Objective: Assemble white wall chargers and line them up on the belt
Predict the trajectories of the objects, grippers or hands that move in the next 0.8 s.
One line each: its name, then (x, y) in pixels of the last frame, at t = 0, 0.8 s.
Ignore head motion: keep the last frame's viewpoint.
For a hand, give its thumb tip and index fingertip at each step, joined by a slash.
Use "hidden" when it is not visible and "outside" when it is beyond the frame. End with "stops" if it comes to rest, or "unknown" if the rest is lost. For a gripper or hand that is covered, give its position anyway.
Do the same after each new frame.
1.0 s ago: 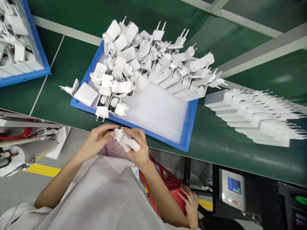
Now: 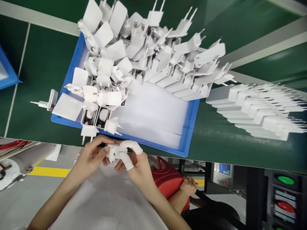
left hand: (110, 145)/(113, 145) (102, 146)/(107, 139)
right hand: (119, 150)/(119, 148) (116, 156)/(111, 147)

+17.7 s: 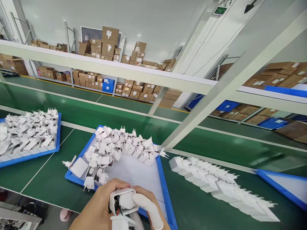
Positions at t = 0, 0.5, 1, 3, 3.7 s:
white wall charger with plug cap: (122, 206) (117, 213) (117, 219) (121, 215) (126, 214)
left hand: (130, 205)/(131, 190) (123, 222)/(120, 210) (119, 225)/(117, 216) (121, 214)/(121, 199) (112, 217)/(126, 206)

